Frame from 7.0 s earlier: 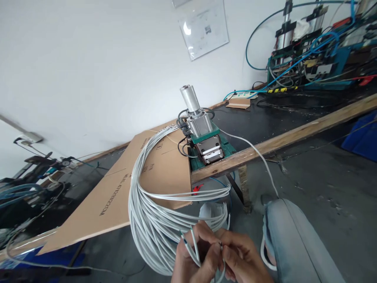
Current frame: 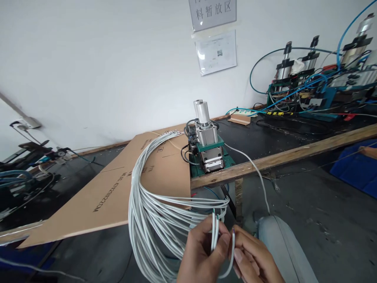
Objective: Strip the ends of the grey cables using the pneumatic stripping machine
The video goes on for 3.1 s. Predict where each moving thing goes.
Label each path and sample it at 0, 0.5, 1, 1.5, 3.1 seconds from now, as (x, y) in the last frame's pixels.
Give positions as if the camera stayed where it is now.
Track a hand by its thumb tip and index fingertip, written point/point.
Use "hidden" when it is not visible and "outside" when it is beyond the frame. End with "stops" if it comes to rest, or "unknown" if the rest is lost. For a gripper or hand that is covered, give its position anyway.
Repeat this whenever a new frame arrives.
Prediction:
small bunch of grey cables: (216, 238) (216, 243) (203, 265) (203, 251) (206, 251)
left hand: (233, 230)/(228, 243) (231, 242)/(232, 251) (229, 273)/(229, 273) (225, 256)/(222, 265) (216, 280)/(224, 271)

